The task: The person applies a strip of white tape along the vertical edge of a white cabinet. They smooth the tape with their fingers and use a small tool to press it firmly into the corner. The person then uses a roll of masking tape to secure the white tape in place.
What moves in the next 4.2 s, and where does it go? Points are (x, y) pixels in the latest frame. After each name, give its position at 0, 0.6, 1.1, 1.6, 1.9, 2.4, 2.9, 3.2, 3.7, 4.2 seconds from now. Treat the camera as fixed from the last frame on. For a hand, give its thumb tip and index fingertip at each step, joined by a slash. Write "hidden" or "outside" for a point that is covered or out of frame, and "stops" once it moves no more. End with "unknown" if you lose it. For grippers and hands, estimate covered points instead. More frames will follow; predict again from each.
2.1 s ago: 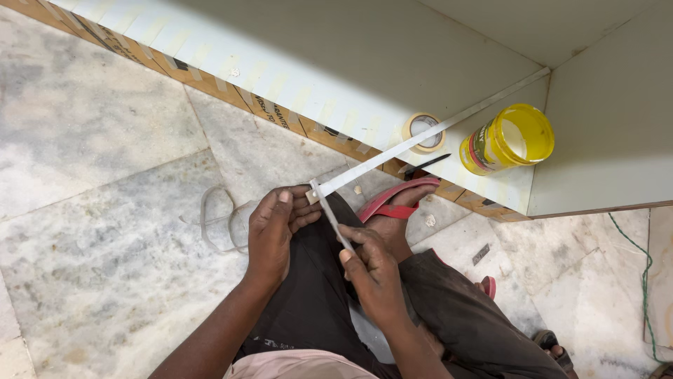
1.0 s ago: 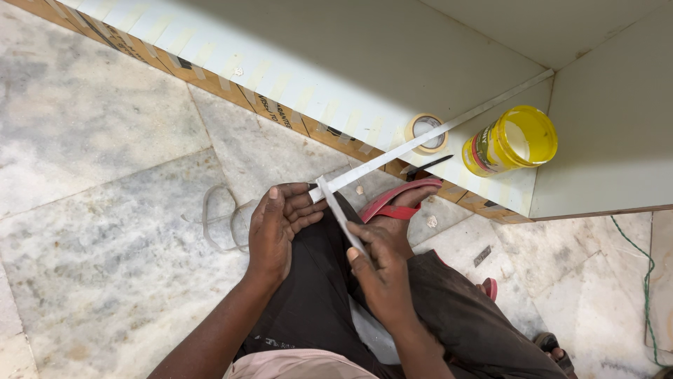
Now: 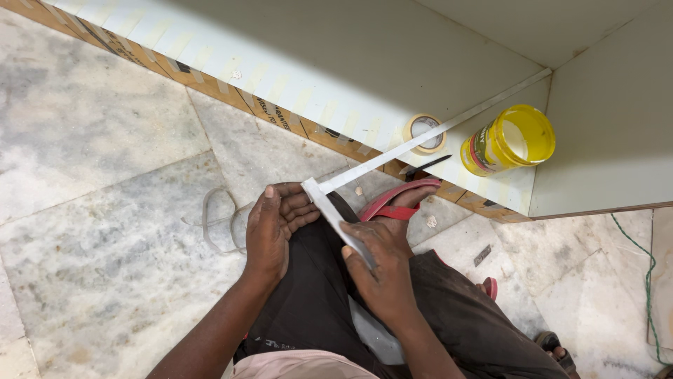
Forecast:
long white and gold edge strip: (431, 133) (433, 132) (432, 133) (434, 134) (434, 135) (433, 134) (434, 137) (437, 136) (440, 128) (465, 99)
flat wooden glue spreader: (336, 221) (354, 215) (382, 195) (363, 209) (341, 213) (368, 208) (351, 239) (352, 232) (442, 218) (432, 159)
left hand: (267, 187)/(302, 187) (268, 187)/(303, 187) (295, 197)/(304, 187) (307, 204)/(308, 191) (305, 203)/(309, 190) (314, 206)/(311, 185) (313, 203)/(312, 184) (316, 201)/(313, 183) (311, 166)/(308, 150) (331, 120)/(328, 102)
right hand: (347, 251)/(344, 226) (362, 241)/(359, 217) (389, 223)/(389, 204) (373, 233)/(368, 211) (363, 242)/(354, 221) (364, 240)/(371, 215) (349, 271)/(354, 246) (356, 265)/(357, 240) (448, 235)/(440, 230) (429, 173)/(427, 167)

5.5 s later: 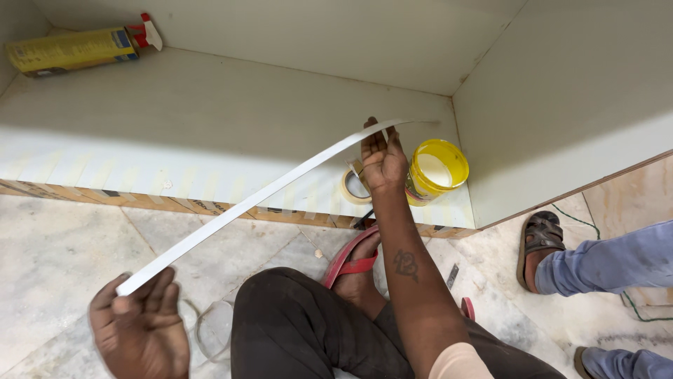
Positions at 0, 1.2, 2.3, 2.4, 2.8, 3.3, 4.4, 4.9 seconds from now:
long white and gold edge strip: (331, 152) (644, 216) outside outside outside outside outside outside
flat wooden glue spreader: (381, 145) (477, 205) hidden hidden hidden hidden hidden hidden
left hand: (119, 297)/(128, 291) (240, 188)/(253, 182) unknown
right hand: (398, 133)/(387, 122) outside outside outside outside outside outside outside

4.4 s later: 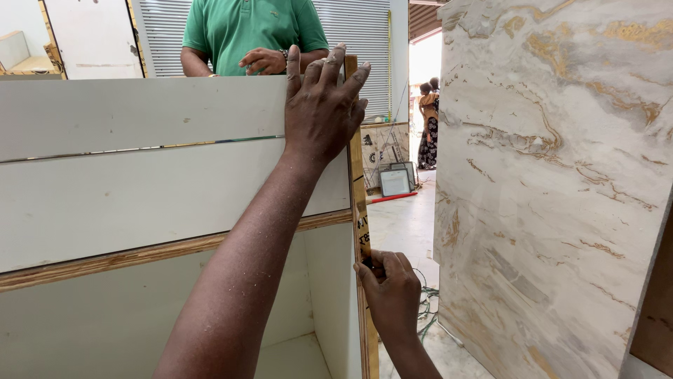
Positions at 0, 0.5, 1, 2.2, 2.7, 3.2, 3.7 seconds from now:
left hand: (360, 97)/(363, 64) (367, 100)/(366, 64) (370, 106)/(365, 64) (371, 129)/(349, 60) (369, 127)/(363, 70) (368, 131)/(359, 61) (376, 185)/(365, 117)

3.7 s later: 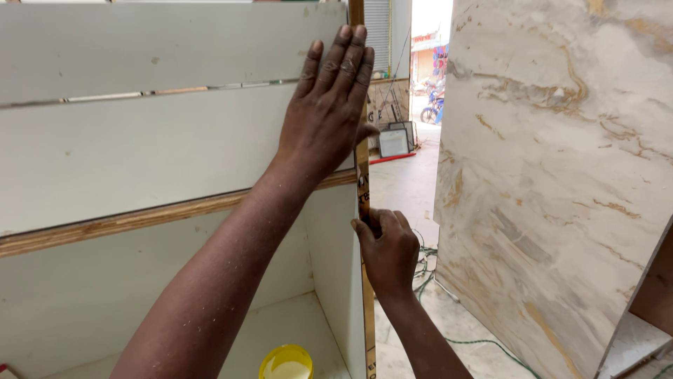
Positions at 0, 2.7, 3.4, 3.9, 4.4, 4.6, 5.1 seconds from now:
long white and gold edge strip: (366, 251) (381, 282) (367, 308) (370, 311) (371, 309) (375, 307) (377, 291)
right hand: (356, 221)/(369, 215) (381, 357)/(383, 350) outside/(378, 378) outside outside outside outside

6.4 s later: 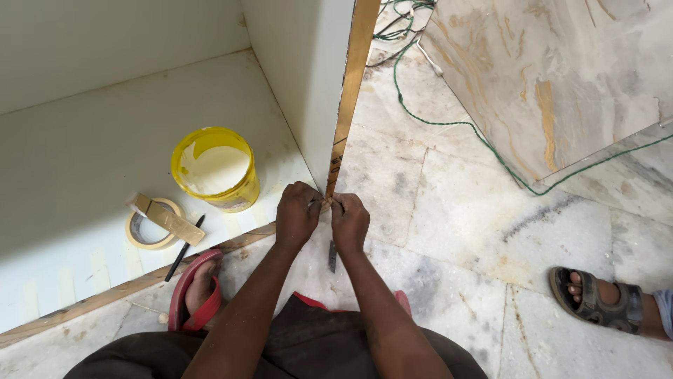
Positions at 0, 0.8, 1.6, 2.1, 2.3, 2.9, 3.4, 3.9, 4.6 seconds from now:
long white and gold edge strip: (357, 58) (356, 54) (347, 67) (332, 76) (319, 83) (249, 101) (247, 97) (261, 79) outside
left hand: (320, 204)/(317, 200) (345, 173)/(317, 176) (329, 204)/(317, 202) (322, 208)/(319, 204) (322, 208)/(320, 204) (322, 211)/(318, 207) (324, 209)/(319, 203) (329, 207)/(325, 197) (359, 88)/(342, 77)
right hand: (334, 201)/(335, 197) (337, 204)/(335, 204) (336, 204)/(334, 200) (343, 212)/(336, 197) (342, 212)/(335, 198) (343, 212)/(336, 203) (342, 209)/(335, 203) (354, 192)/(344, 180) (351, 159)/(369, 127)

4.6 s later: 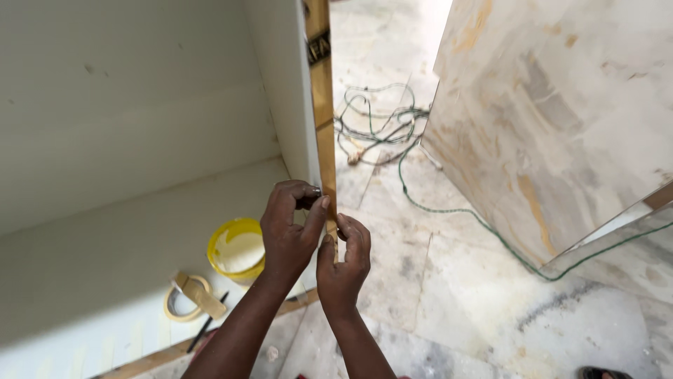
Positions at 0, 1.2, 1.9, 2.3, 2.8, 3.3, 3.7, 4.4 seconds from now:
long white and gold edge strip: (325, 132) (312, 136) (278, 138) (260, 122) (261, 111) stops
left hand: (324, 198)/(313, 194) (289, 80)/(289, 76) (273, 28)/outside unknown
right hand: (330, 238)/(338, 218) (319, 124)/(327, 89) (286, 80)/(303, 25) outside outside outside outside outside

